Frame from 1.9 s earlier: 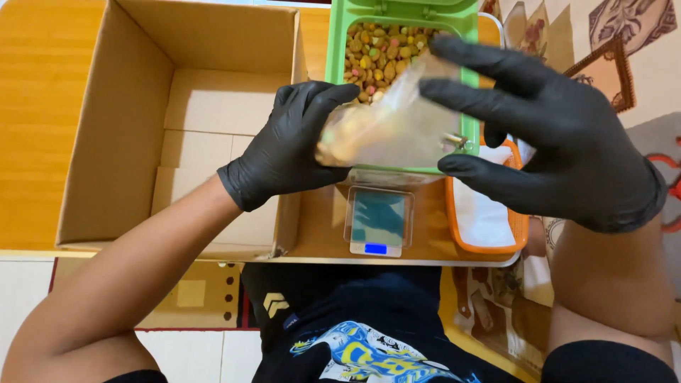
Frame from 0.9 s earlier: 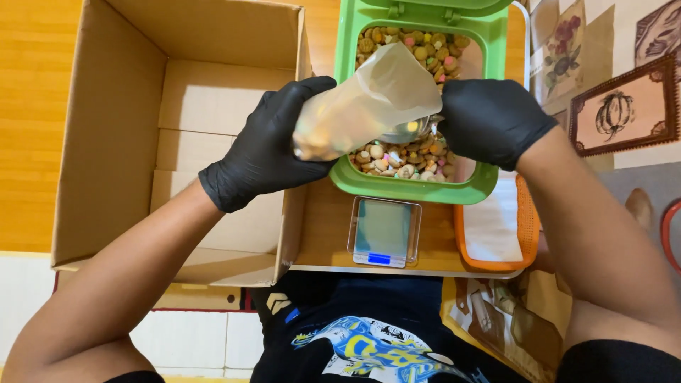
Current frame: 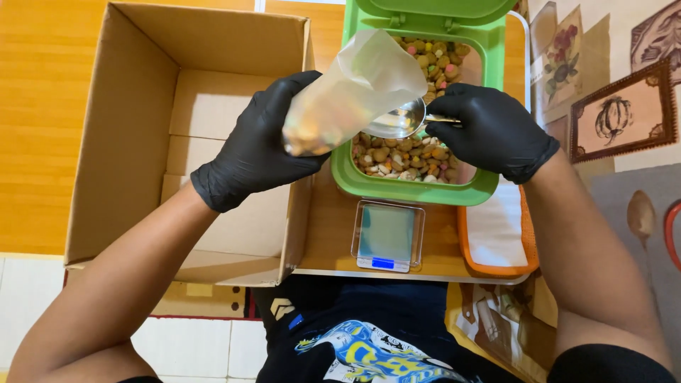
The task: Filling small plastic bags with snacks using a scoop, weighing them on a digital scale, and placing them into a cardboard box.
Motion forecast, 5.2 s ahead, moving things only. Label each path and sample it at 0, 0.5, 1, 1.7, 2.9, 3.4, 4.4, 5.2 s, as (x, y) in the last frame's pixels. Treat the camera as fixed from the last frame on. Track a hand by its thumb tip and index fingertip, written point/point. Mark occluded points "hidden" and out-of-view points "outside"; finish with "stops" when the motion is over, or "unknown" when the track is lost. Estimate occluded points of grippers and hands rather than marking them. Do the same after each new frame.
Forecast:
clear plastic bag of snacks: (349, 96) (340, 87) (343, 92) (337, 101) (343, 110) (355, 115) (343, 107) (334, 98)
metal scoop: (402, 118) (407, 118) (433, 119) (401, 123) (479, 92) (477, 65) (389, 126) (456, 96)
left hand: (328, 148)/(317, 84) (316, 144)/(307, 77) (318, 146)/(314, 80) (308, 158)/(309, 90) (311, 163)/(318, 95) (325, 170)/(332, 98) (315, 166)/(317, 102) (307, 165)/(309, 100)
right hand: (428, 128)/(423, 112) (438, 134)/(431, 118) (470, 137)/(465, 121) (440, 126)/(434, 127) (525, 116)/(523, 94) (557, 78)/(553, 45) (418, 120)/(421, 112) (499, 117)/(497, 92)

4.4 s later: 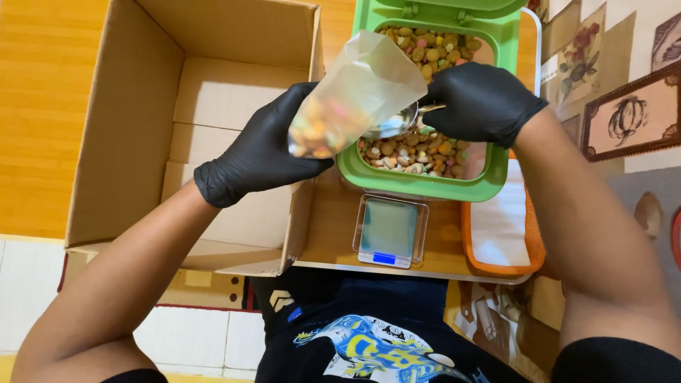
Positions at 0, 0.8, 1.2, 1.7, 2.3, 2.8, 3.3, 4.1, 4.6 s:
clear plastic bag of snacks: (353, 98) (345, 89) (352, 106) (297, 67) (331, 123) (433, 255) (414, 246) (408, 240) (408, 240)
metal scoop: (398, 120) (468, 91) (497, 60) (486, 96) (419, 128) stops
left hand: (324, 157)/(328, 92) (316, 156)/(320, 89) (323, 164)/(333, 100) (310, 139)/(302, 77) (349, 225)/(335, 158) (425, 318)/(430, 254) (373, 287)/(357, 251) (349, 267)/(344, 251) (344, 268)/(345, 260)
right hand: (428, 114)/(431, 107) (512, 113)/(510, 87) (561, 85)/(556, 50) (546, 114)/(540, 101) (436, 156)/(454, 155) (425, 315)/(427, 265) (426, 252)/(435, 245) (428, 265)/(452, 246) (449, 277)/(445, 284)

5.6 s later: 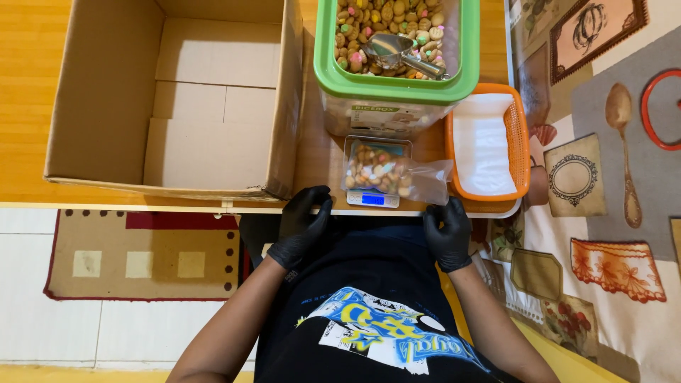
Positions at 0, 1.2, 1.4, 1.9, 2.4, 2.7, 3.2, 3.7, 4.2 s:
clear plastic bag of snacks: (392, 174) (392, 174) (392, 174) (388, 175) (385, 158) (380, 157) (373, 153) (383, 150) (380, 150)
metal scoop: (396, 52) (396, 52) (396, 52) (396, 52) (396, 52) (396, 52) (396, 52) (388, 50) (372, 28)
left hand: (329, 199)/(330, 190) (330, 200)/(331, 191) (330, 200)/(331, 192) (341, 197)/(340, 188) (394, 189)/(381, 116) (390, 176)/(377, 125) (386, 176)/(365, 124) (385, 168)/(363, 124) (384, 169)/(364, 124)
right hand: (435, 204)/(430, 200) (440, 206)/(437, 206) (454, 211)/(460, 202) (435, 180)/(439, 179) (395, 153)/(393, 144) (380, 160)/(363, 145) (370, 151)/(357, 139) (403, 67)/(430, 68) (397, 44)/(420, 42)

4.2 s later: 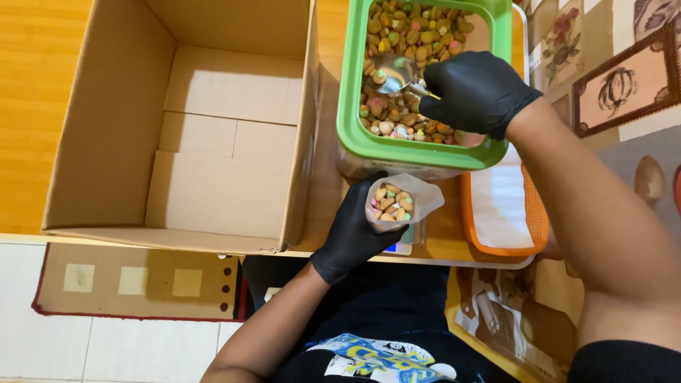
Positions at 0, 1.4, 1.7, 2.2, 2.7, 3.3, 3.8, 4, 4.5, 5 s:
clear plastic bag of snacks: (399, 202) (398, 203) (401, 201) (406, 207) (412, 216) stops
metal scoop: (396, 77) (489, 196) (508, 159) (411, 96) stops
left hand: (406, 228)/(387, 181) (400, 232)/(384, 187) (399, 232)/(382, 189) (403, 234)/(388, 188) (400, 231)/(400, 186) (395, 237)/(403, 195) (359, 236)/(348, 203) (352, 240)/(344, 210) stops
right hand: (424, 100)/(448, 100) (583, 218)/(573, 214) (593, 202)/(586, 185) (440, 113)/(464, 130) (435, 232)/(428, 198) (448, 227)/(441, 217) (521, 230)/(531, 213) (525, 229)/(531, 215) (518, 226)/(518, 216) (515, 226)/(516, 216)

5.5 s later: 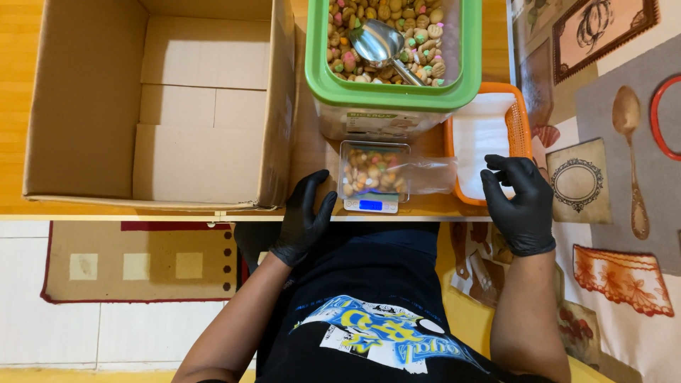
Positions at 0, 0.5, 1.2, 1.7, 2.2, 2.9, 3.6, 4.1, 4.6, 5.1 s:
clear plastic bag of snacks: (392, 173) (392, 173) (392, 173) (392, 173) (392, 173) (425, 142) (219, 78) (215, 162) (230, 187) (255, 174)
left hand: (335, 194)/(327, 174) (336, 194)/(327, 174) (336, 194)/(328, 174) (335, 194)/(327, 174) (335, 194)/(327, 174) (253, 200)/(231, 159) (200, 126)/(189, 61) (208, 168)/(225, 157) (215, 169)/(248, 167) (228, 164)/(250, 167)
right hand: (487, 172)/(490, 156) (484, 173)/(487, 157) (483, 170)/(486, 154) (482, 172)/(486, 154) (436, 180)/(447, 157) (460, 132)/(453, 114) (274, 81)/(293, 37) (229, 145)/(204, 150) (243, 177)/(215, 168) (371, 141)/(357, 123)

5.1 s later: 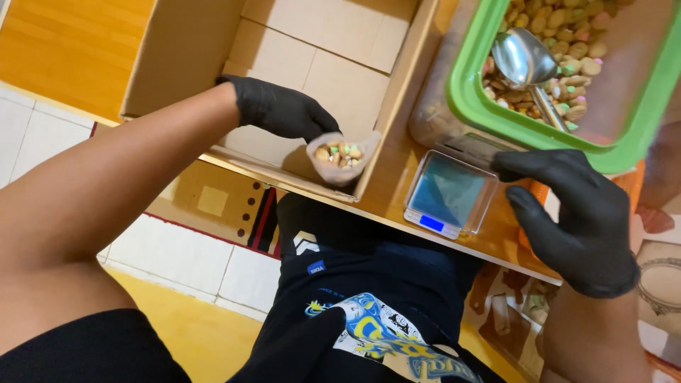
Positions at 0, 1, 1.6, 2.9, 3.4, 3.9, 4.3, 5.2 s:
clear plastic bag of snacks: (340, 159) (331, 171) (327, 170) hidden hidden hidden hidden hidden
empty clear plastic bag: hidden hidden hidden (607, 231) (582, 275) (594, 290) (600, 283) (593, 277)
left hand: (322, 141)/(338, 149) (327, 178)/(350, 154) (284, 134)/(338, 120) (563, 260)/(559, 272) (630, 276)/(625, 274) (613, 282)/(630, 280) (595, 274)/(603, 272) (579, 265)/(589, 258)
right hand: (513, 187)/(506, 162) (595, 223)/(596, 201) (614, 221)/(615, 197) (565, 281)/(569, 266) (519, 334)/(512, 318) (632, 294)/outside (644, 287)/outside (604, 301)/(612, 298)

